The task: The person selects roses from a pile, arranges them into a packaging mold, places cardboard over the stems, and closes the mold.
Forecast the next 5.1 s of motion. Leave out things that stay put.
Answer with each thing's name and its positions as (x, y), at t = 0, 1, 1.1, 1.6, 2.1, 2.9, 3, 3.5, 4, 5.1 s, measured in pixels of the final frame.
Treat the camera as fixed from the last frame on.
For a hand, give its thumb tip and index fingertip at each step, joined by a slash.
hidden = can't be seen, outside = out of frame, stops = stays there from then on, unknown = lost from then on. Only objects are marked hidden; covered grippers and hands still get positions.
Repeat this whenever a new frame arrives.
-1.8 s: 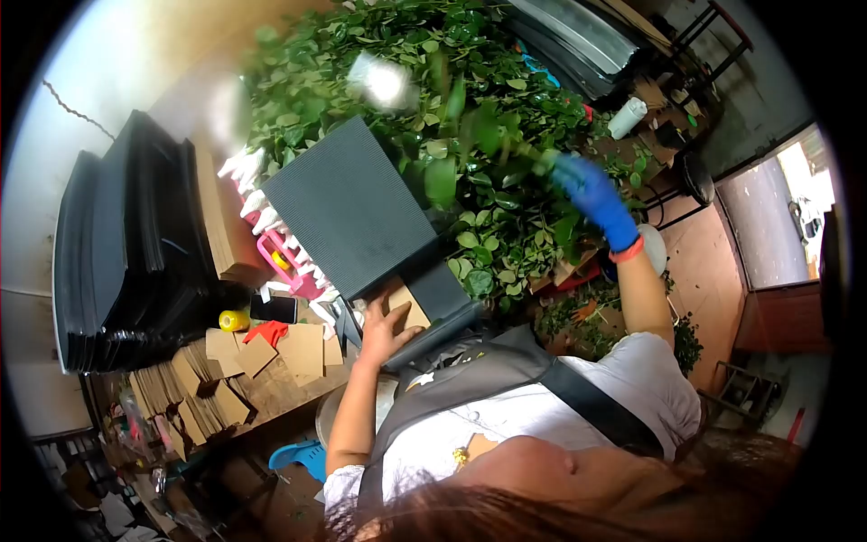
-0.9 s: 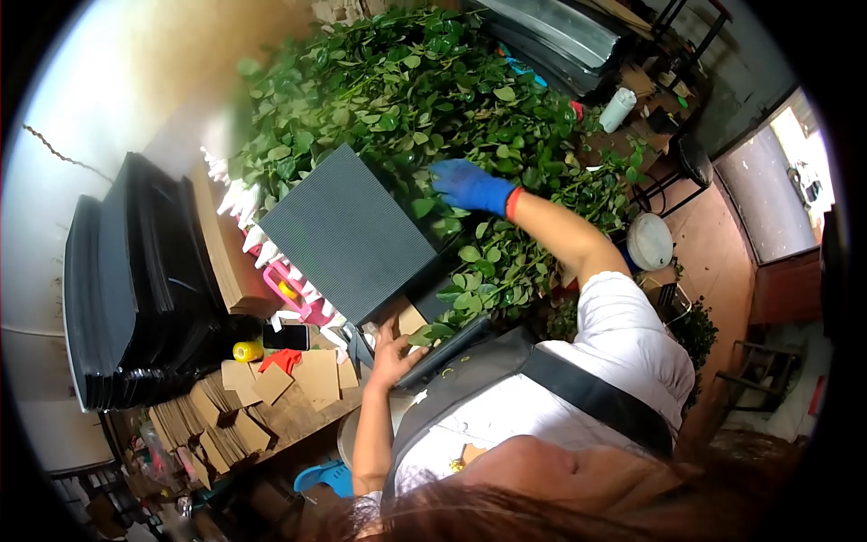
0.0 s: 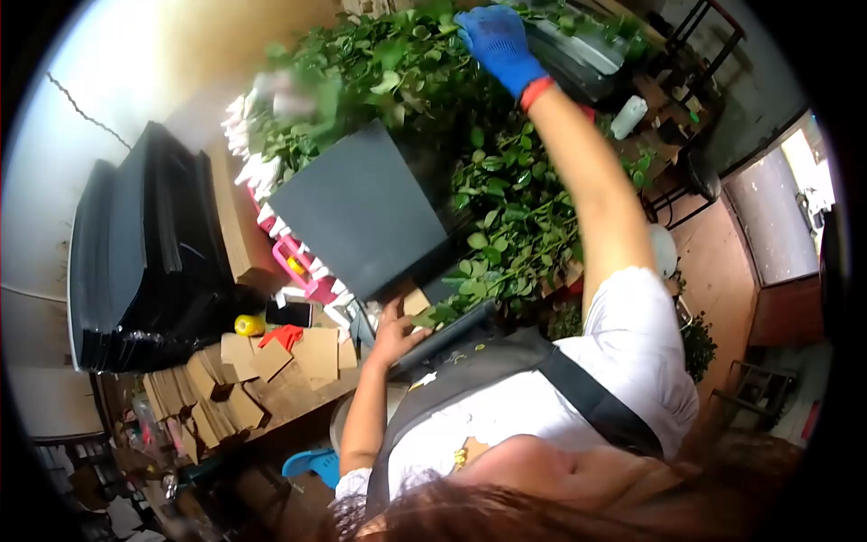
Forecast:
long-stemmed rose: (427, 57) (376, 38) (393, 77) (507, 250) (502, 266) (502, 266) (502, 266) hidden hidden hidden
long-stemmed rose: hidden hidden hidden hidden hidden (474, 63) (364, 166) (481, 259) (495, 269) hidden
left hand: (429, 333)/(418, 323) (428, 331)/(416, 323) (427, 332)/(416, 322) (426, 334)/(396, 296) (425, 333)/(417, 313) (419, 320)/(416, 308) (419, 319)/(416, 308) (415, 322)/(401, 301) (422, 322)/(408, 301) (413, 308)/(399, 301)
right hand: (461, 35)/(461, 22) (445, 19)/(446, 6) (443, 38)/(436, 22) (538, 243)/(532, 240) (514, 217)/(503, 209) (480, 79)/(472, 67) (415, 147)/(393, 141) (492, 248)/(466, 247) (491, 221)/(489, 215) (508, 243)/(493, 243)

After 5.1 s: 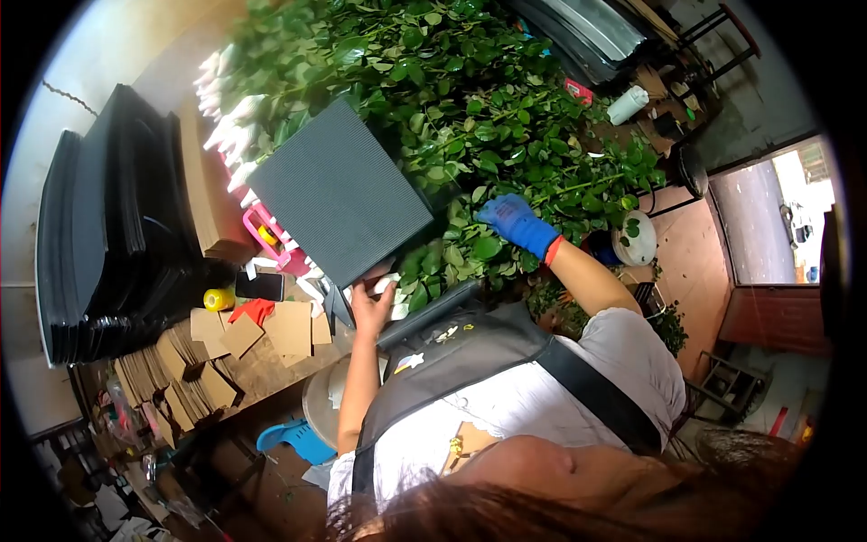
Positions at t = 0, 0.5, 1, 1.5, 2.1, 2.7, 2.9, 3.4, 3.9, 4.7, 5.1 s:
long-stemmed rose: hidden hidden (516, 70) (466, 217) hidden hidden hidden hidden hidden hidden hidden
left hand: (392, 284)/(378, 276) (394, 285)/(381, 276) (394, 282)/(380, 274) (395, 285)/(385, 271) (392, 285)/(379, 269) (369, 272)/(367, 278) (353, 284)/(356, 282) (368, 272)/(371, 277) (339, 295)/(342, 304) (351, 315)/(351, 325) (363, 302)/(371, 309)
right hand: (495, 221)/(479, 219) (434, 166)/(429, 154) (581, 115)/(570, 92) (485, 205)/(467, 184) (378, 276)/(359, 249) (396, 260)/(407, 252) (396, 260)/(406, 252) (398, 265)/(405, 253) (398, 275)/(407, 256) (396, 287)/(394, 271) (406, 284)/(409, 280)

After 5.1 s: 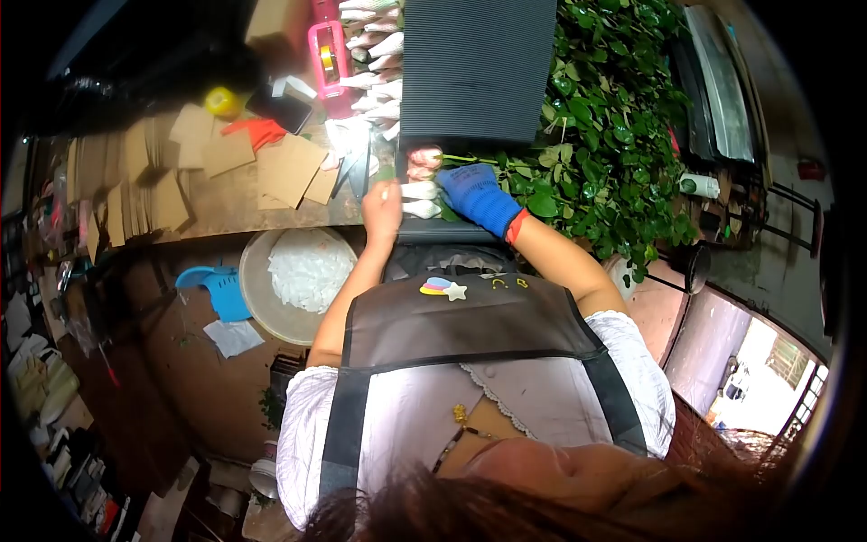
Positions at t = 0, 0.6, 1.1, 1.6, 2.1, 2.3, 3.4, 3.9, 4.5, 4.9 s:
left hand: (391, 180)/(394, 192) (404, 197)/(400, 207) (363, 229)/(347, 215) (428, 218)/(410, 163) (430, 218)/(405, 162) (431, 200)/(410, 162) (427, 185)/(404, 153) (425, 169)/(415, 152) (427, 175)/(415, 161) (424, 174)/(415, 163)
right hand: (446, 189)/(449, 186) (448, 211)/(451, 205) (449, 207)/(451, 204) (443, 205)/(448, 193) (439, 198)/(442, 191) (440, 196)/(444, 186) (444, 169)/(449, 162) (446, 169)/(455, 158) (424, 165)/(435, 159) (429, 168)/(434, 159)

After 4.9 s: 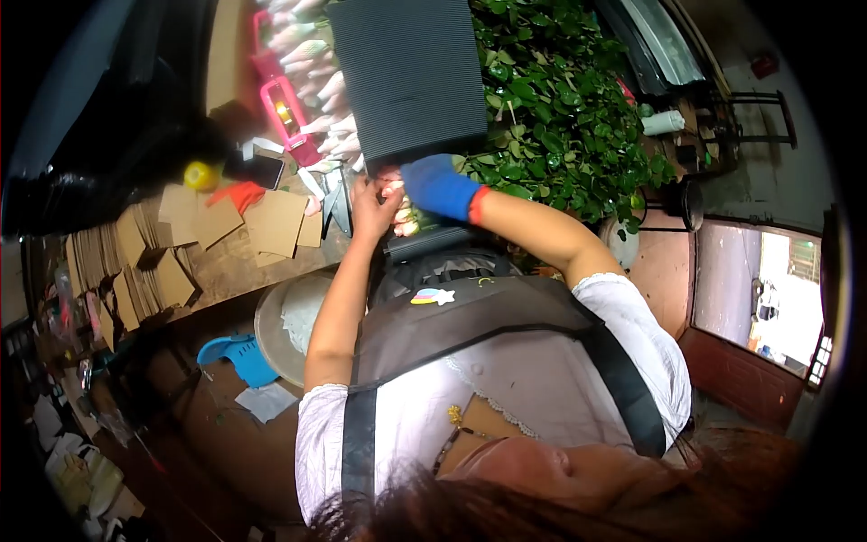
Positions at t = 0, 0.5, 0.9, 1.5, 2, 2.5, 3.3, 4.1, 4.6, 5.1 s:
black corrugated wrapping sheet: (413, 100) (444, 106) (431, 194) (432, 188) (435, 188) (435, 170) (423, 180) stops
brown cardboard piece: (276, 222) (276, 222) (276, 222) (276, 222) (276, 222) (266, 223) (410, 199) (417, 195) (414, 199) (411, 200)
long-stemmed rose: hidden hidden hidden hidden hidden hidden hidden hidden (441, 37) (468, 37)
left hand: (399, 193)/(388, 186) (400, 193)/(391, 176) (377, 217)/(368, 211) (425, 222)/(432, 170) (426, 219)/(422, 188) (430, 206)/(432, 171) (393, 207)/(404, 188) (412, 212)/(413, 201) stops
right hand: (402, 187)/(405, 178) (521, 140)/(507, 130) (452, 215)/(435, 178) (440, 247)/(426, 224) (391, 208)/(385, 187) (289, 223)/(284, 221) (417, 190)/(427, 185) outside (466, 49)/(462, 34) (524, 46)/(502, 22)

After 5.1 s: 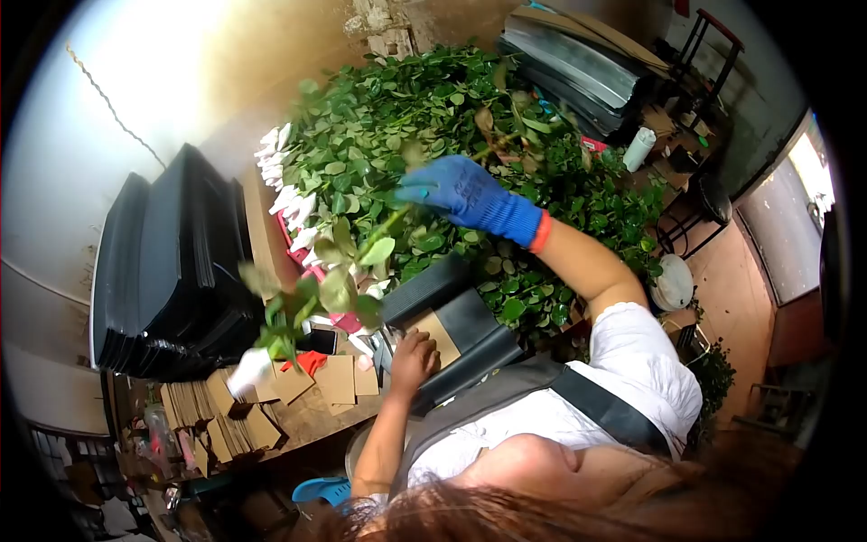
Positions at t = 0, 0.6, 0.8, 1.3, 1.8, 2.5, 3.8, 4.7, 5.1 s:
long-stemmed rose: (393, 220) (530, 305) (520, 311) (520, 311) (520, 311) hidden hidden hidden hidden
long-stemmed rose: hidden hidden hidden hidden hidden (501, 246) (522, 291) hidden hidden
long-stemmed rose: hidden hidden hidden hidden hidden hidden (409, 180) (503, 283) (503, 284)
left hand: (437, 354)/(433, 343) (444, 365)/(442, 345) (445, 364)/(445, 348) (444, 363)/(443, 349) (446, 361)/(444, 348) (446, 365)/(440, 349) (445, 359)/(433, 337) (435, 349)/(411, 321) (433, 345)/(427, 327)
right hand: (436, 201)/(407, 197) (570, 291)/(560, 286) (495, 209)/(481, 197) (444, 213)/(448, 205) (427, 149)/(417, 139) (539, 216)/(521, 205) (470, 174)/(440, 161) (544, 272)/(533, 269) (531, 270)/(520, 260)

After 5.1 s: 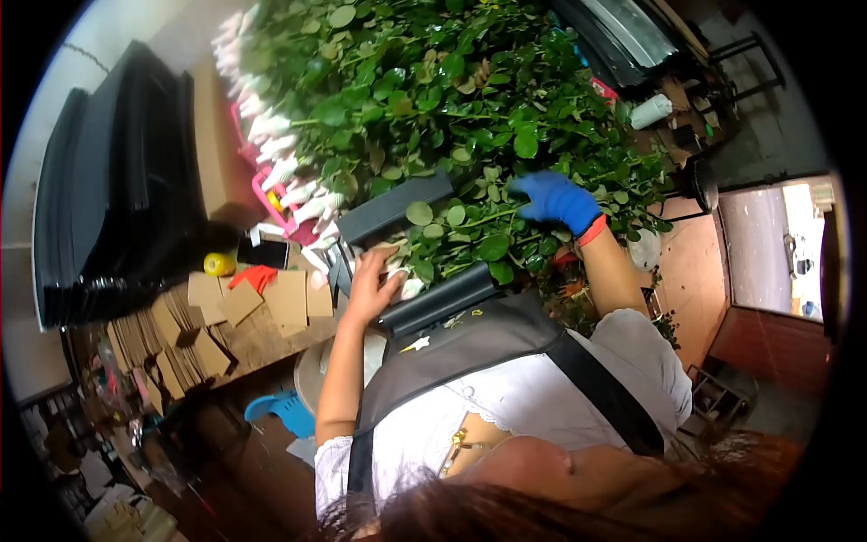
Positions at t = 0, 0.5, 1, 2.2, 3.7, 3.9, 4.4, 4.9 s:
long-stemmed rose: hidden (437, 111) (503, 207) hidden hidden hidden hidden hidden
long-stemmed rose: hidden hidden hidden (486, 196) (475, 201) (473, 206) (474, 206) (471, 218)
white mesh bud sleeve: hidden hidden hidden (380, 260) (370, 251) (346, 264) hidden hidden
left hand: (401, 273)/(395, 251) (394, 262)/(379, 242) (397, 264)/(377, 237) (395, 262)/(381, 240) (370, 249)/(376, 256) (339, 268)/(348, 272) (346, 275)/(353, 279) (382, 284)/(378, 293)
right hand: (522, 205)/(511, 191) (506, 117)/(484, 97) (538, 197)/(531, 196) (528, 183)/(513, 171) (413, 236)/(418, 225) (413, 238)/(418, 226) (413, 252)/(414, 221) (415, 266)/(412, 223)

